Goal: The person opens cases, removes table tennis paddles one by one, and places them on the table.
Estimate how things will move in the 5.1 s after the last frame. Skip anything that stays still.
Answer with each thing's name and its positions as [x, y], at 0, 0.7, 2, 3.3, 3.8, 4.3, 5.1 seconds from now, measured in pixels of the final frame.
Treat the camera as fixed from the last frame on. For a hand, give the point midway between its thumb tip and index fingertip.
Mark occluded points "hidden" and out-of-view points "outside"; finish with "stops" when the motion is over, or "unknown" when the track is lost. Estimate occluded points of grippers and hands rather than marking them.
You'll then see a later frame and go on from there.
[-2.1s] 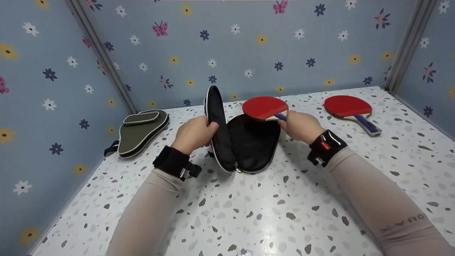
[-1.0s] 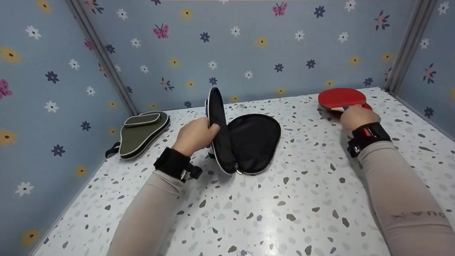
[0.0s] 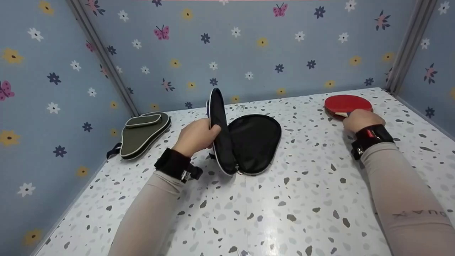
purple paddle case: [244, 140] [244, 140] [253, 138] [254, 140] [238, 134] [219, 127] [198, 122]
left hand: [210, 129] [211, 129] [244, 128] [260, 164] [245, 153] [216, 140] [203, 133]
right hand: [347, 123] [346, 126] [300, 116] [291, 122] [276, 116] [272, 116] unknown

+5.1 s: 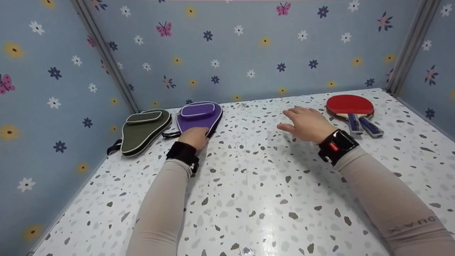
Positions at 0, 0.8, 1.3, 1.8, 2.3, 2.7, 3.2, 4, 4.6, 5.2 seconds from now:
olive green paddle case: [144, 131] [144, 131] [146, 127] [146, 126] [147, 127] [146, 127] [154, 114] [215, 114] [255, 130] [268, 147]
left hand: [204, 131] [164, 115] [148, 126] [143, 133] [143, 134] [138, 131] [144, 118] [199, 117] [231, 131] [237, 149]

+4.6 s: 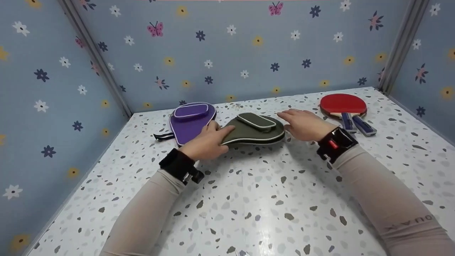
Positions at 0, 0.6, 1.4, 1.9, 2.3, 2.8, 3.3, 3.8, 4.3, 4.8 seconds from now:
olive green paddle case: [249, 131] [263, 148] [264, 152] [264, 153] [265, 152] [264, 152] [265, 152] [265, 152] [263, 148] [261, 146]
left hand: [225, 133] [232, 150] [248, 157] [248, 158] [248, 158] [247, 158] [248, 158] [248, 157] [249, 153] [251, 152]
right hand: [275, 118] [282, 124] [285, 133] [289, 135] [290, 134] [300, 139] [305, 143] [308, 145] [302, 144] [297, 135]

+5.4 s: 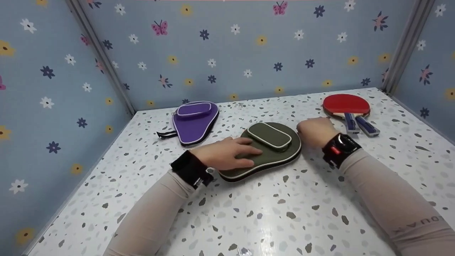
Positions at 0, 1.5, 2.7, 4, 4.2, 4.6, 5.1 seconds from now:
left hand: [253, 155] [256, 156] [259, 155] [272, 166] unknown
right hand: [297, 133] [310, 141] [301, 145] [290, 135] [292, 138] [293, 145] [292, 153]

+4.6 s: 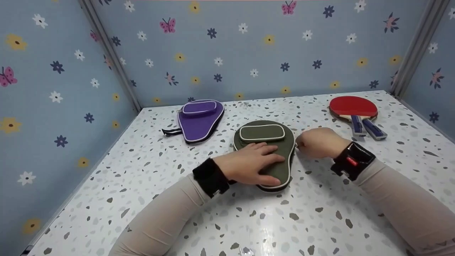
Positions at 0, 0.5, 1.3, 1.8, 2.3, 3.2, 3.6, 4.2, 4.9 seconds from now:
olive green paddle case: [265, 152] [265, 152] [265, 153] [265, 153] [262, 148] [257, 138] stops
right hand: [298, 146] [296, 154] [295, 166] [299, 171] [295, 167] [287, 165] [277, 172] [261, 171] [274, 160]

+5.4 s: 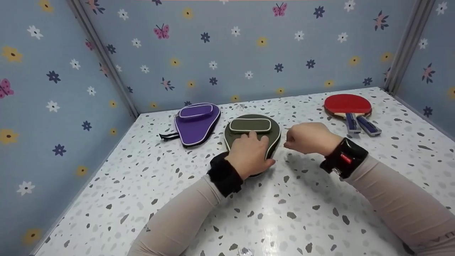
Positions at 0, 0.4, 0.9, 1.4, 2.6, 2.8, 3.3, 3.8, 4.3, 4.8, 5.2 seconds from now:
orange-red paddle with blue handle: hidden hidden [265, 132] [265, 132] [259, 128] [261, 127] [293, 105] [301, 113] stops
left hand: [262, 148] [257, 143] [248, 141] [235, 140] [231, 141] [232, 140] [232, 141] [232, 142] [232, 141] [232, 142] [229, 144]
right hand: [287, 144] [286, 145] [283, 144] [258, 147] [268, 139] [270, 135] [299, 117] [306, 132] [307, 133] [305, 133] [268, 133]

